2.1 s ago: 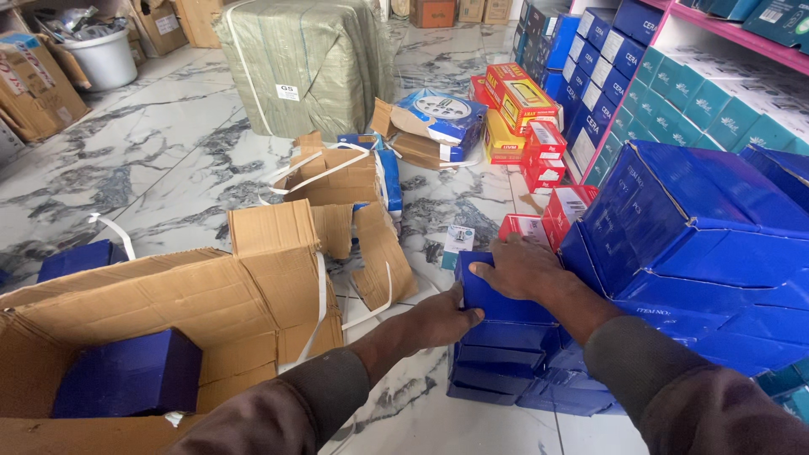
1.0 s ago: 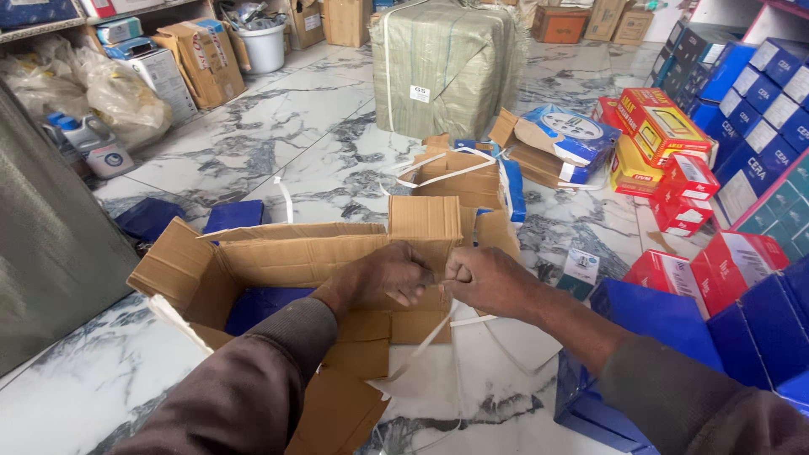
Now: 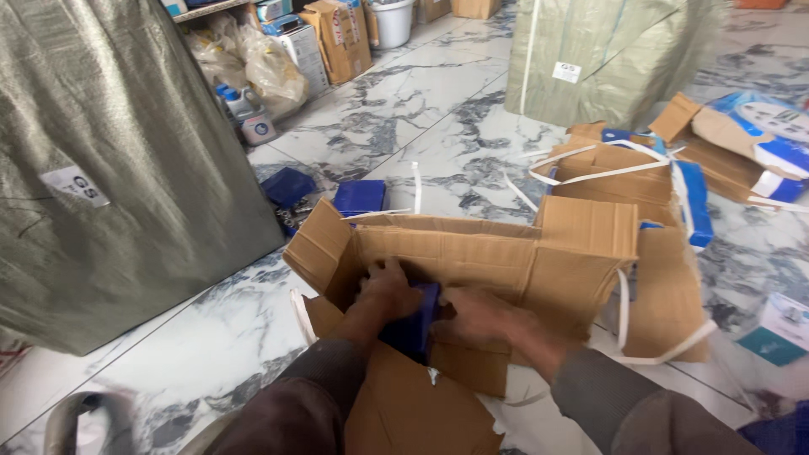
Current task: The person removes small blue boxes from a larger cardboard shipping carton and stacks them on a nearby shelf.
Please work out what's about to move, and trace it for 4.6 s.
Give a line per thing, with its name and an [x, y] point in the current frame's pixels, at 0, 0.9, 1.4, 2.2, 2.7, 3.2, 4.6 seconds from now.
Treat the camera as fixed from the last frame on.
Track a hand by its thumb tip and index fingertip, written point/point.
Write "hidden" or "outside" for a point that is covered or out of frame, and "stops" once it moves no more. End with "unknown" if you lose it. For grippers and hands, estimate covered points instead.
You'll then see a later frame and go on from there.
small blue box: [410, 322] [401, 315] [412, 330] [452, 349] [461, 361] [526, 358] outside
left hand: [425, 294]/[388, 270] [389, 269]/[378, 261] [408, 280]/[405, 279] [442, 315]/[413, 317] [462, 311]/[435, 310] [510, 293]/[503, 311] outside
right hand: [429, 326]/[437, 309] [429, 276]/[433, 280] [440, 305]/[457, 320] [470, 321]/[467, 320] [478, 342]/[474, 335] [557, 321]/[548, 324] outside

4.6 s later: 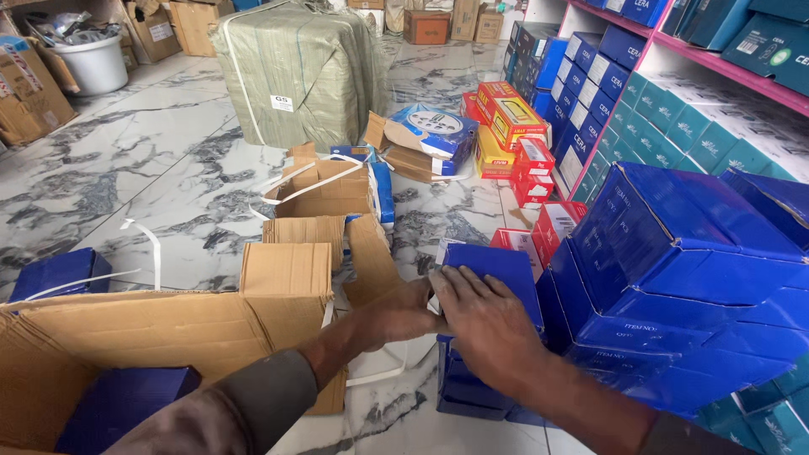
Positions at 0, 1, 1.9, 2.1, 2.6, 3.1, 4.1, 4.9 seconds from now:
small blue box: [126, 407] [126, 407] [126, 407] [126, 407] [126, 407] [161, 420] [138, 415] [152, 416]
left hand: [460, 326]/[473, 290] [470, 331]/[452, 282] [207, 411]/[262, 394] [216, 391]/[217, 384] [176, 381]/[163, 357] [140, 358]/[130, 371] [179, 357]/[109, 369] [150, 356]/[83, 354]
right hand: [454, 335]/[436, 272] [456, 323]/[441, 253] [279, 368]/[294, 371] [251, 370]/[259, 361] [200, 394]/[212, 370] [178, 389]/[196, 363] [174, 390]/[174, 359] [170, 385]/[196, 373]

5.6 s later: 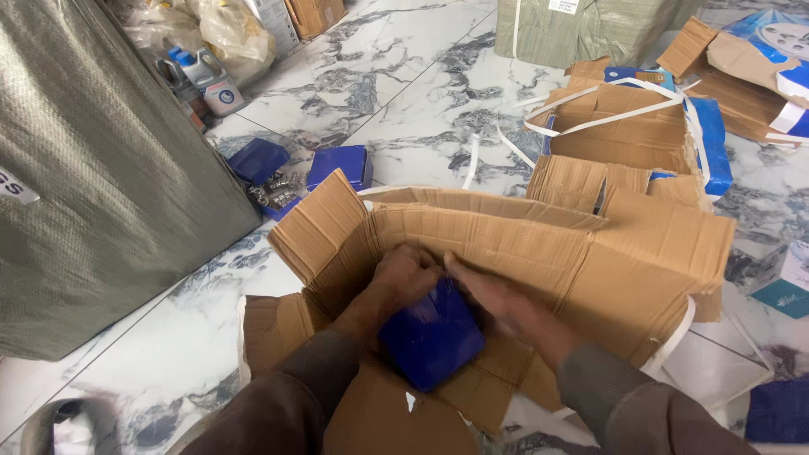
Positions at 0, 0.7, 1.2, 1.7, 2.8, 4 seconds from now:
small blue box: [430, 334] [450, 351] [487, 284] [482, 286] outside outside
left hand: [439, 270]/[440, 276] [454, 341]/[434, 325] [475, 310]/[466, 260] [467, 306]/[469, 264] outside outside
right hand: [426, 253]/[445, 267] [454, 288]/[455, 304] [502, 313]/[499, 267] [486, 308]/[495, 273] outside outside

